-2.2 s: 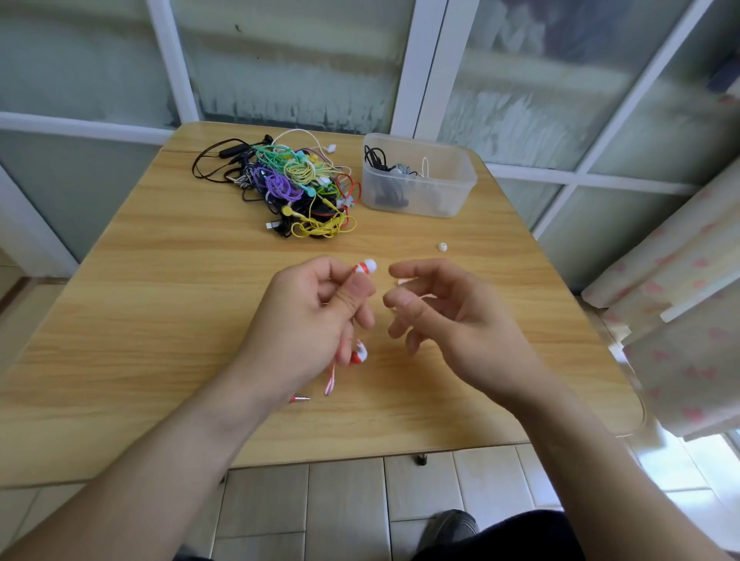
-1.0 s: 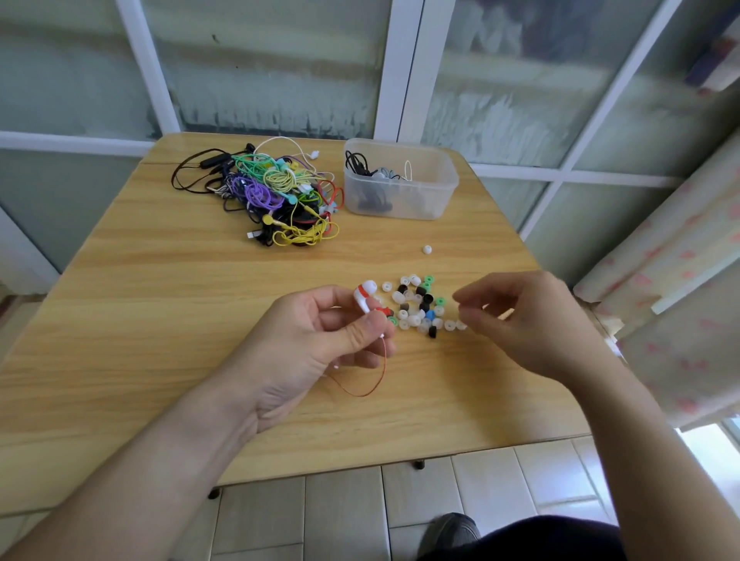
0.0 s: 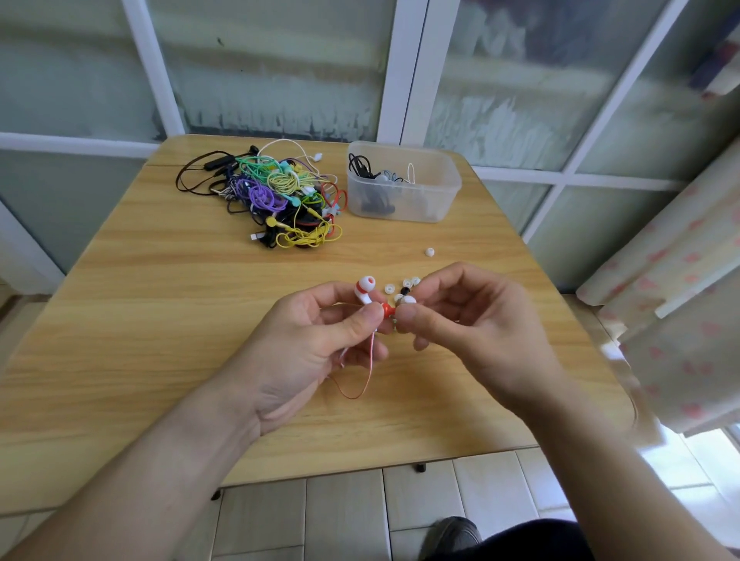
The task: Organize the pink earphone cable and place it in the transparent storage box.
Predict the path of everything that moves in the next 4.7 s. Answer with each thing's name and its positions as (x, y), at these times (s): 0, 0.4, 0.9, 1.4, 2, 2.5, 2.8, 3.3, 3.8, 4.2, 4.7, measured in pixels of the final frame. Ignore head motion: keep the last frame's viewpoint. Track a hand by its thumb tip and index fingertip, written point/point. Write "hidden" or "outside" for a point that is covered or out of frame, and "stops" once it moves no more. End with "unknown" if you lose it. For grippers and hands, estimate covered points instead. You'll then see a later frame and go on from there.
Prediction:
pink earphones: (371, 324) (370, 323) (369, 328) (369, 338) (359, 353) (359, 343) (365, 348) (363, 365) (351, 364) (351, 352) (350, 353)
white silicone ear tip: (406, 302) (396, 306) (393, 315) (394, 326) (381, 334) (382, 325) (389, 335) (391, 349) (380, 334) (371, 323) hidden
left hand: (383, 315)/(391, 304) (379, 311)/(387, 301) (382, 316)/(386, 306) (386, 331)/(380, 318) (372, 338)/(376, 338) (373, 320)/(370, 322) (381, 335)/(375, 334) (384, 357)/(375, 355) (377, 349)/(375, 354) (367, 325)/(366, 326) (370, 327)/(364, 335)
right hand: (403, 315)/(415, 304) (404, 319)/(402, 304) (399, 324)/(393, 302) (400, 340)/(394, 319) (380, 345)/(378, 326) (389, 336)/(380, 317) (394, 348)/(387, 330) (395, 365)/(395, 344) (390, 332)/(378, 330) (372, 329)/(371, 309) (375, 326)/(370, 316)

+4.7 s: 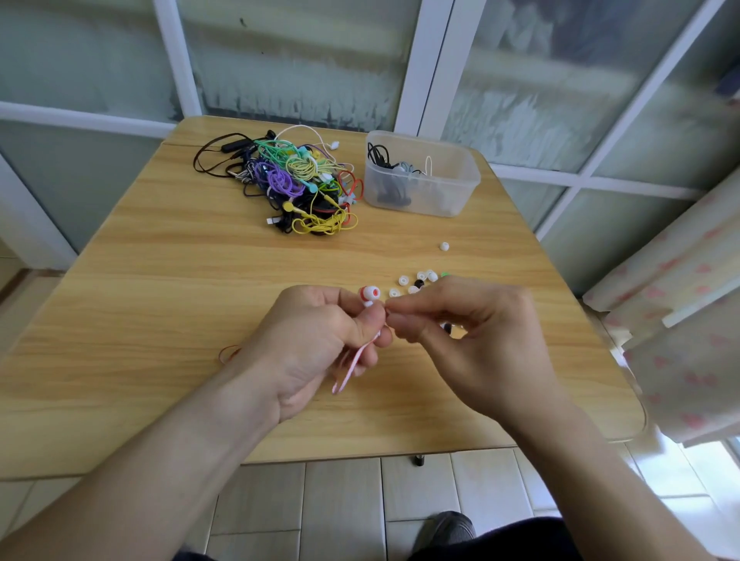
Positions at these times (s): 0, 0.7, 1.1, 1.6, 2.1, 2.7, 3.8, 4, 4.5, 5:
pink earphones: (365, 340) (375, 328) (387, 323) (380, 327) (377, 327) (373, 327) (303, 354) (292, 351) (319, 214) (401, 117)
left hand: (386, 316)/(381, 323) (387, 313)/(376, 314) (394, 305)/(391, 311) (389, 307)/(386, 320) (390, 308)/(389, 323) (385, 307)/(393, 315) (317, 329)/(313, 312) (301, 370)/(302, 334) (309, 205)/(299, 185) (302, 218)/(310, 213)
right hand: (393, 315)/(389, 304) (394, 311)/(379, 305) (399, 309)/(396, 297) (397, 314)/(394, 304) (397, 317)/(392, 302) (396, 327)/(392, 281) (339, 336)/(331, 321) (326, 331)/(321, 309) (350, 236)/(351, 223) (422, 141)/(430, 148)

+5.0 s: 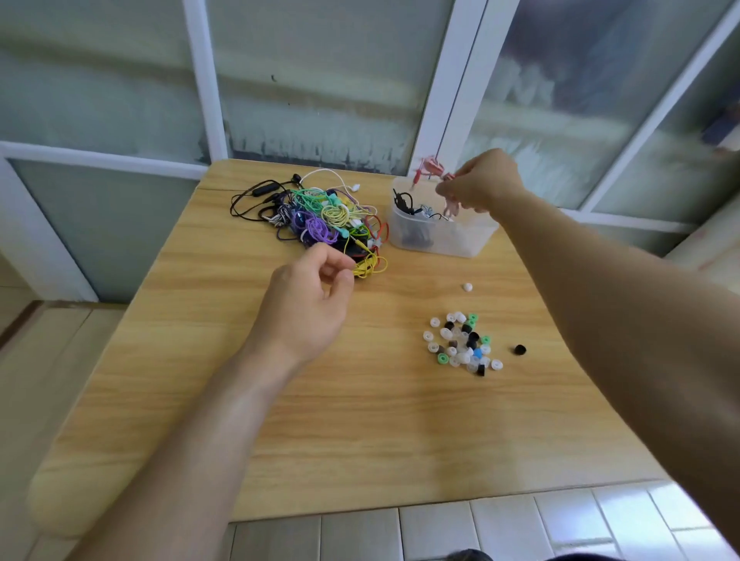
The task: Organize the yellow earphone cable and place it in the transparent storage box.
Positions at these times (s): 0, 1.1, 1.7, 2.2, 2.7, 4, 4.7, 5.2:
pink earphones: (436, 177) (443, 214) stops
pale yellow earphones: (336, 215) (347, 187) (401, 195) (411, 305) (399, 370) (407, 393) (426, 395) (426, 388)
green earphones: (312, 202) (328, 194) (374, 236) (380, 235) stops
white silicone ear tip: (496, 364) (496, 364) (496, 364) hidden hidden hidden hidden (455, 352)
left hand: (346, 269)/(354, 264) (336, 271)/(343, 277) (341, 270)/(347, 276) (390, 299)/(399, 309) (393, 338)/(402, 317) (416, 363)/(418, 337) (435, 353)/(437, 345) (427, 335)/(438, 332)
right hand: (446, 191)/(453, 197) (362, 170)/(362, 172) (409, 156)/(410, 181) (428, 269)/(412, 281) (409, 369)/(412, 356) (436, 366)/(438, 344) (500, 350)/(502, 349) (440, 364)/(446, 348)

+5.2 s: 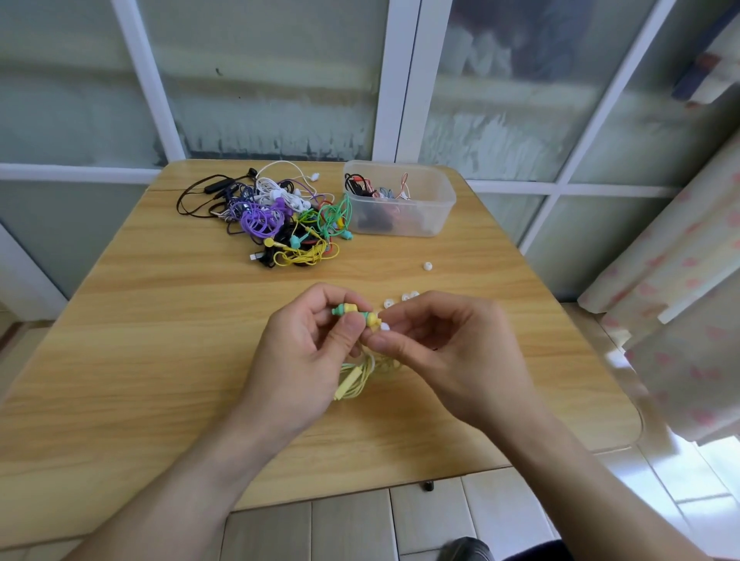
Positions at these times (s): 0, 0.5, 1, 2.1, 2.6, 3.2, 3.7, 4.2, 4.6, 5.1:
pale yellow earphones: (356, 368) (355, 363) (360, 379) (363, 412) (362, 387) (362, 384) (352, 378) (351, 386) (344, 386) (337, 391)
white silicone ear tip: (384, 327) (376, 322) (378, 335) (374, 356) (369, 334) (369, 328) (369, 323) (374, 326) (371, 332) (376, 349)
left hand: (362, 313)/(370, 308) (358, 312)/(366, 307) (359, 325)/(370, 324) (365, 356)/(375, 353) (351, 330)/(363, 326) (340, 330)/(363, 321) (352, 321)/(358, 311) (359, 329)/(366, 316) (355, 319)/(366, 306) (357, 321)/(381, 313)
right hand: (368, 342)/(379, 324) (376, 332)/(375, 318) (383, 344)/(379, 330) (377, 356)/(379, 347) (365, 347)/(369, 336) (371, 339)/(346, 334) (375, 339)/(378, 314) (381, 338)/(376, 314) (459, 309)/(450, 303) (448, 331)/(448, 334)

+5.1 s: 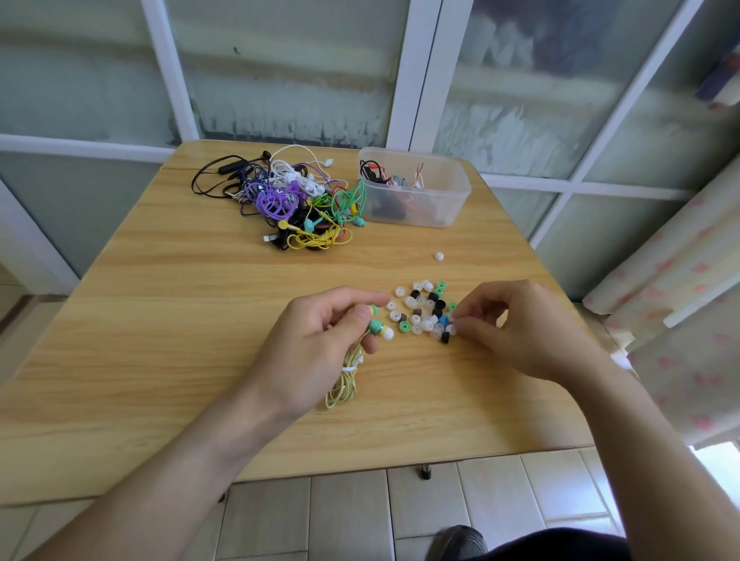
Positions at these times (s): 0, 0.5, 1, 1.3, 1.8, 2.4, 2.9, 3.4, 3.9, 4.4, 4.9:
pale yellow earphones: (348, 371) (353, 373) (359, 370) (355, 364) (356, 362) (358, 364) (365, 383) (363, 388) (358, 378) (368, 369) (371, 362)
white silicone ear tip: (387, 333) (389, 341) (385, 335) (379, 331) (379, 329) (382, 335) (372, 333) (360, 336) (362, 328) (378, 343) (384, 316)
translucent silicone ear tip: (451, 330) (430, 321) (404, 310) (387, 303) (377, 310) (385, 312) (380, 318) (375, 319) (368, 313) (378, 306) (376, 301)
left hand: (370, 304)/(395, 298) (368, 310)/(381, 315) (369, 299)/(380, 305) (363, 291)/(375, 296) (364, 293)/(371, 296) (366, 296)/(377, 301) (361, 304)/(374, 311) (356, 329)/(366, 317) (347, 303)/(358, 307) (363, 304)/(365, 309) (358, 295)/(368, 293)
right hand: (458, 320)/(458, 323) (449, 329)/(451, 330) (389, 318)/(386, 303) (392, 322)/(382, 299) (387, 320)/(383, 306) (394, 320)/(392, 304) (388, 315)/(379, 307) (379, 319)/(364, 318) (374, 320)/(371, 309) (386, 315)/(370, 302) (371, 328)/(371, 298)

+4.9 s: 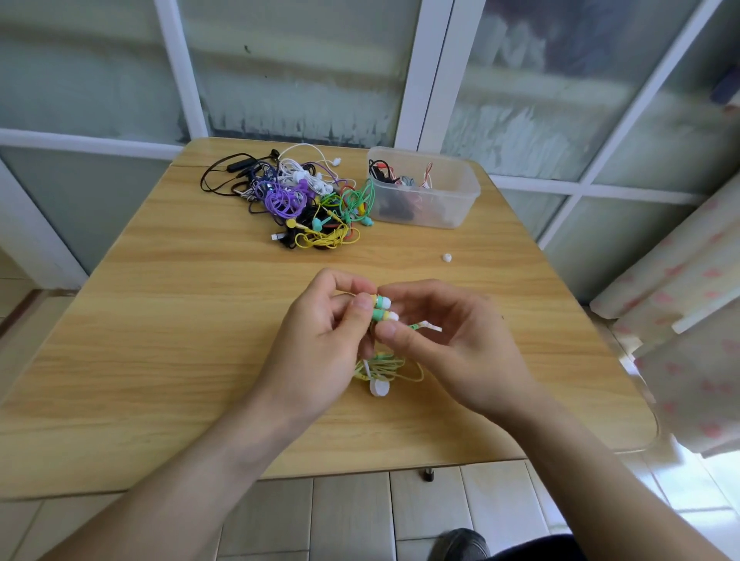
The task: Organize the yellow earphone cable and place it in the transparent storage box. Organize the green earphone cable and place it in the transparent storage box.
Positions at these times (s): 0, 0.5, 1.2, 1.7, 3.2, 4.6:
pale yellow earphones: (382, 363) (383, 365) (361, 291) (426, 178) (415, 179) (415, 179)
green earphones: (355, 204) (355, 204) (355, 204) (355, 204) (330, 138) (354, 345)
left hand: (368, 295)/(377, 294) (394, 323)/(383, 285) (355, 270)/(346, 284) (321, 222)/(325, 228) (332, 216)/(296, 188) (384, 310)/(381, 298)
right hand: (381, 329)/(381, 298) (387, 306)/(382, 303) (379, 280)/(373, 277) (431, 180)/(423, 184) (370, 53)/(359, 85) (370, 308)/(381, 316)

